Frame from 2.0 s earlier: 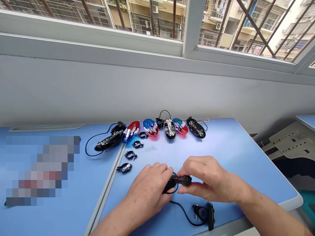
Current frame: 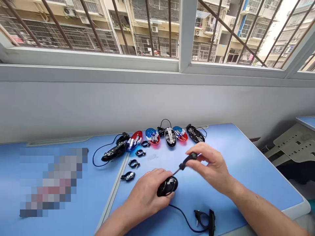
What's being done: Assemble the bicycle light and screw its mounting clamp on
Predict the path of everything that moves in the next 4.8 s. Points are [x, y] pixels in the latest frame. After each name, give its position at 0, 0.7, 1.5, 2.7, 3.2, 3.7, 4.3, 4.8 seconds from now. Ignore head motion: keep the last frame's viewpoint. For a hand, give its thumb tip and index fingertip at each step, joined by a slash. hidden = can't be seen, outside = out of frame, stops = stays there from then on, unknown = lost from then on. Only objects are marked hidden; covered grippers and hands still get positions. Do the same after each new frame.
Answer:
oval black bicycle light with red and blue cover: [167, 187] [165, 182] [165, 182] [164, 187] [164, 182] [165, 180] [164, 178] [164, 171]
black wired switch button: [208, 222] [201, 212] [201, 212] [201, 209] [200, 209] [200, 209] [200, 209] [199, 212]
black-handled screwdriver: [185, 163] [173, 166] hidden hidden hidden hidden hidden hidden
left hand: [168, 192]/[174, 183] [168, 193]/[175, 173] [171, 184]/[169, 166] [168, 180]/[176, 170] [166, 181]/[176, 168] [167, 181]/[177, 169] [164, 181]/[173, 166] [153, 163]/[162, 162]
right hand: [186, 162]/[186, 159] [179, 170]/[178, 168] [171, 185]/[164, 175] [175, 188]/[169, 180] [175, 183]/[168, 175] [175, 183]/[166, 181] [175, 181]/[166, 173] [174, 163]/[178, 164]

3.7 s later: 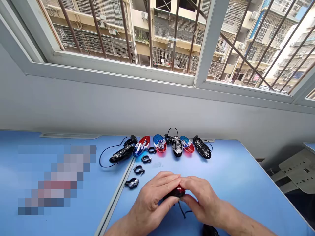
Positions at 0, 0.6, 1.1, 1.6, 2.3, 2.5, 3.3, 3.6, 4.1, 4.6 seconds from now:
oval black bicycle light with red and blue cover: [175, 192] [175, 189] [173, 182] [172, 179] [172, 177] [171, 177] [172, 172] [180, 184] [184, 189] [172, 216]
black wired switch button: [210, 231] [210, 231] [208, 235] outside outside outside outside outside [223, 217] [217, 193]
left hand: [176, 194]/[189, 182] [173, 192]/[185, 178] [165, 172]/[172, 171] [166, 169]/[175, 173] [170, 176]/[172, 167] [171, 181]/[172, 168] [171, 181]/[171, 164] [177, 196]/[179, 173] [180, 208]/[184, 180] outside/[174, 204]
right hand: [184, 197]/[176, 193] [184, 195]/[178, 184] [184, 174]/[186, 177] [184, 170]/[182, 179] [186, 171]/[183, 176] [185, 174]/[182, 173] [201, 194]/[197, 188] outside/[201, 230] [222, 222]/[219, 215] [217, 195]/[207, 179]

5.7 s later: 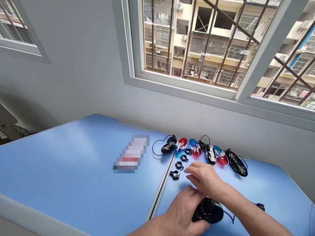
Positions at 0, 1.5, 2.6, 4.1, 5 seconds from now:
black ring mounting clamp: [175, 174] [175, 174] [175, 174] [178, 170] [209, 182]
left hand: [206, 226]/[213, 201] [201, 219]/[208, 201] [204, 216]/[209, 198] [205, 228]/[209, 199] [205, 186]/[204, 182]
right hand: [189, 176]/[184, 174] [182, 172]/[179, 174] [238, 160]/[236, 159] [179, 176]/[179, 168] [211, 185]/[208, 178]

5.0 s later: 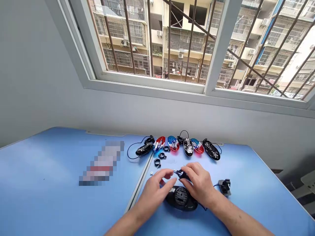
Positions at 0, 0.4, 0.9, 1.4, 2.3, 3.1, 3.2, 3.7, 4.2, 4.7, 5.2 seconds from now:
black ring mounting clamp: [181, 174] [184, 172] [180, 176] [180, 178] [179, 177] [178, 179] [178, 180] [177, 179] [176, 179] [175, 177] [178, 179]
left hand: [176, 178]/[177, 175] [180, 173]/[185, 170] [179, 179]/[187, 176] [180, 180]/[189, 180] [178, 178]/[184, 177] [178, 180]/[180, 181] [178, 180]/[181, 182] [178, 179]/[182, 180] [177, 180]/[182, 180] [177, 179]/[185, 178] [180, 179]/[186, 178]
right hand: [183, 176]/[180, 171] [185, 175]/[181, 167] [185, 174]/[181, 177] [185, 175]/[179, 179] [181, 183]/[174, 172] [184, 176]/[181, 177] [184, 176]/[182, 178] [183, 175]/[184, 180] [180, 173]/[184, 182] [180, 176]/[180, 181] [182, 177]/[181, 183]

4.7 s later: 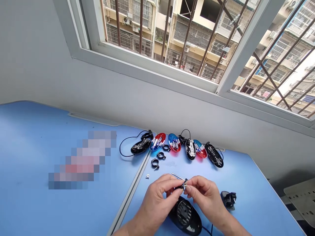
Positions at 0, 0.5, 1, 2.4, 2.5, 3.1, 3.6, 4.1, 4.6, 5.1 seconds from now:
black ring mounting clamp: [181, 188] [185, 191] [185, 186] hidden hidden hidden [196, 183] [195, 180] [192, 180] [190, 181]
small square silver nut: [148, 176] [148, 176] [148, 176] hidden hidden [149, 179] [181, 180] [188, 177] [188, 179] [188, 181]
left hand: [182, 189]/[191, 189] [186, 190]/[193, 189] [186, 186]/[188, 184] [145, 175]/[150, 181] [147, 174]/[148, 183] [149, 174]/[148, 182] [183, 179]/[178, 179] [192, 176]/[188, 175] [193, 179]/[191, 179] [193, 182]/[191, 180]
right hand: [185, 186]/[184, 192] [189, 189]/[187, 195] [189, 191]/[182, 180] [196, 189]/[184, 186] [196, 189]/[184, 185] [196, 188]/[185, 184] [201, 184]/[194, 179] [201, 182]/[194, 176] [200, 182]/[192, 175] [198, 183]/[190, 175]

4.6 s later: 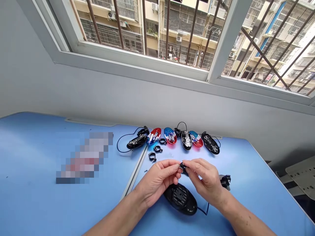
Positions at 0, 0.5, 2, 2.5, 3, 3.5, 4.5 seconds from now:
black ring mounting clamp: [183, 168] [181, 168] [180, 170] [181, 170] [179, 169] [176, 177] [178, 177]
left hand: [183, 166]/[183, 167] [183, 169]/[182, 168] [181, 166]/[178, 172] [182, 164]/[180, 169] [180, 163]/[177, 167] [180, 168]/[177, 172] [182, 173]/[180, 173]
right hand: [191, 168]/[182, 163] [189, 170]/[180, 163] [185, 173]/[179, 170] [185, 171]/[180, 172] [183, 171]/[178, 167] [183, 174]/[179, 174] [187, 174]/[177, 173]

